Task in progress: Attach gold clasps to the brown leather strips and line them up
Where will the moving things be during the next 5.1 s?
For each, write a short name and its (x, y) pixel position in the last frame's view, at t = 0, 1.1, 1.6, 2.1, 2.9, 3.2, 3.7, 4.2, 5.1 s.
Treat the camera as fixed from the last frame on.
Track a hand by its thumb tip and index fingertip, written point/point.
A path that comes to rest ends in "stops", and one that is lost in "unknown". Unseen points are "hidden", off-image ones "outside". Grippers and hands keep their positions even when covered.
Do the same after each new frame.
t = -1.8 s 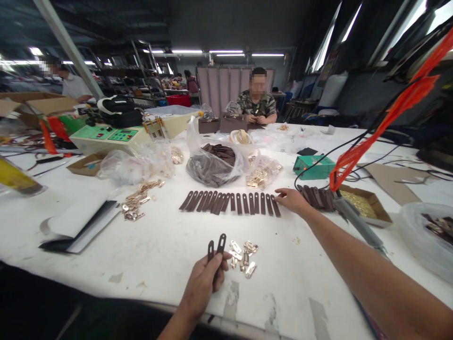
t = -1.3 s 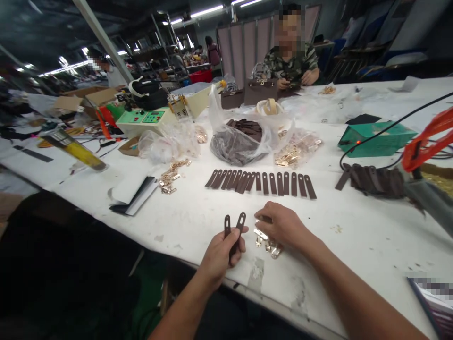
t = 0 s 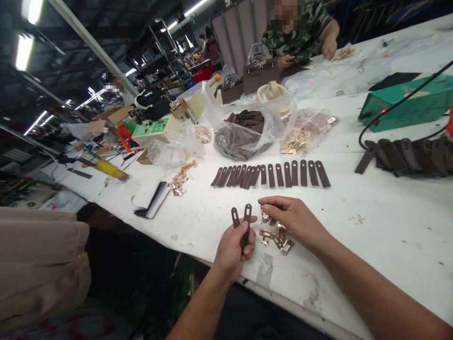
brown leather strip: (246, 223) (250, 222) (253, 221) (254, 224) (252, 226) (249, 226) (244, 242) (248, 253) (256, 249)
brown leather strip: (236, 220) (240, 224) (243, 225) (244, 228) (242, 229) (238, 227) (230, 224) (241, 243) (243, 228)
gold clasp: (264, 213) (254, 217) (257, 217) (258, 220) (255, 224) (251, 223) (254, 231) (256, 239) (252, 226)
left hand: (247, 221)/(255, 218) (255, 225)/(254, 224) (256, 225)/(257, 226) (256, 226)/(258, 229) (249, 228)/(256, 231) (247, 230)/(253, 228) (241, 222)/(245, 224) (251, 240)/(252, 254) (252, 233)/(252, 239)
right hand: (264, 207)/(259, 203) (260, 217)/(254, 217) (260, 217)/(253, 204) (260, 218)/(260, 217) (259, 222)/(261, 226) (256, 221)/(257, 226) (257, 233)/(258, 235) (261, 239)/(258, 238) (256, 232)/(250, 229)

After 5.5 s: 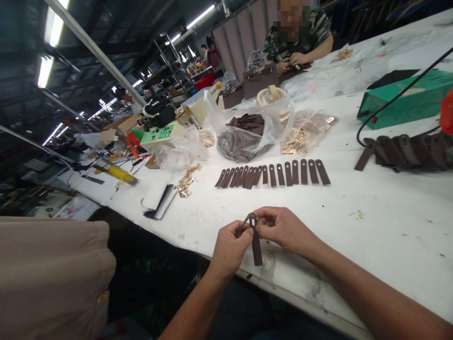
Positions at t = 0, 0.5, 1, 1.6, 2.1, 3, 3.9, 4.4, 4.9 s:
brown leather strip: (256, 243) (257, 242) (257, 243) (251, 245) (209, 205) (213, 193) (210, 201) stops
brown leather strip: (243, 225) (244, 224) (243, 226) (243, 223) hidden hidden (252, 217) (253, 218) (257, 222)
gold clasp: (253, 222) (254, 221) (254, 223) (252, 222) (212, 193) stops
gold clasp: hidden hidden hidden hidden hidden hidden (264, 208) (261, 209) (263, 218)
left hand: (255, 228)/(254, 234) (256, 228)/(255, 233) (255, 229)/(253, 236) (254, 227)/(254, 231) (213, 196)/(212, 200) (218, 195)/(219, 200) (253, 222)/(254, 212) (254, 223)/(253, 215) (259, 223)/(262, 221)
right hand: (256, 230)/(250, 226) (256, 230)/(252, 226) (257, 230)/(252, 227) (254, 221)/(252, 226) (254, 221)/(251, 224) (271, 211)/(272, 215) (271, 207)/(267, 209) (268, 209)/(260, 200) (268, 216)/(264, 220)

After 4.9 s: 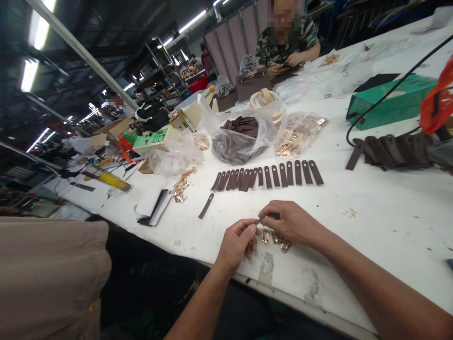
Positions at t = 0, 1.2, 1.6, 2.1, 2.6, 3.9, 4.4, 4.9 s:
gold clasp: (260, 221) (258, 213) (257, 215) (257, 216) (256, 216) (267, 208) (269, 208) (261, 212)
left hand: (255, 226)/(259, 225) (252, 225)/(257, 220) (251, 224)/(260, 221) (252, 225)/(261, 222) (250, 224)/(261, 219) (264, 234)/(258, 214) (264, 234)/(258, 215) (263, 239)/(263, 218)
right hand: (264, 219)/(260, 223) (263, 210)/(256, 205) (261, 212)/(255, 205) (261, 211)/(255, 205) (260, 210)/(255, 206) (269, 202)/(265, 197) (270, 200)/(266, 197) (262, 207)/(259, 202)

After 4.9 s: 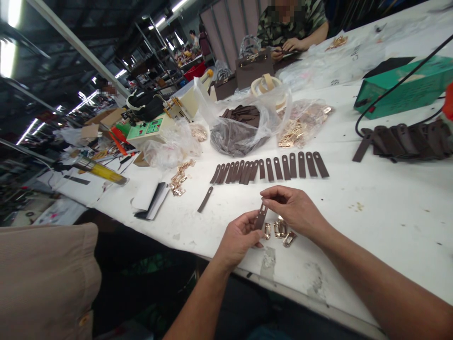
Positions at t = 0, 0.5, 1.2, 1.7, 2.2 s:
brown leather strip: (260, 218) (260, 218) (256, 224) (256, 222) (252, 224)
gold clasp: (264, 206) (261, 208) (259, 213) (260, 216) (256, 220)
left hand: (266, 234)/(265, 212) (266, 234)/(264, 217) (262, 221)/(264, 220) (263, 222)/(264, 222) (260, 222)/(262, 227)
right hand: (265, 201)/(262, 196) (264, 202)/(260, 197) (262, 206)/(256, 202) (262, 212)/(262, 217) (259, 215)/(260, 223)

